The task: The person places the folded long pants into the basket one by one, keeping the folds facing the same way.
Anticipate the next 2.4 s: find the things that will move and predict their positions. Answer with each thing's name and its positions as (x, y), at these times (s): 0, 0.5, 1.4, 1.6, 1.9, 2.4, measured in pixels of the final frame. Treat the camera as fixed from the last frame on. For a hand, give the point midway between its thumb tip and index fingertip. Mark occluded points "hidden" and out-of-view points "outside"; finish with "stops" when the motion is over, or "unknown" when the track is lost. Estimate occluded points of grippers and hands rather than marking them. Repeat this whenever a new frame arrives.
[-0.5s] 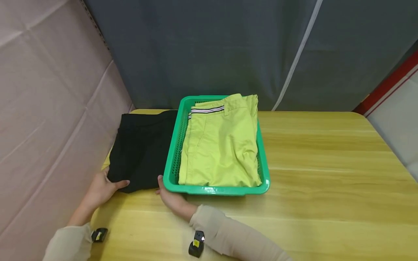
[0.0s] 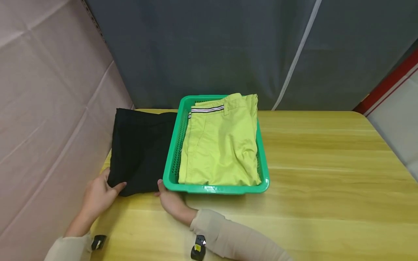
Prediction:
folded black pants: (140, 152) (132, 159) (101, 169) (95, 170) (99, 161) hidden
left hand: (118, 182) (105, 195) (74, 226) (74, 228) (80, 220) unknown
right hand: (156, 184) (155, 187) (140, 197) (142, 196) (151, 191) unknown

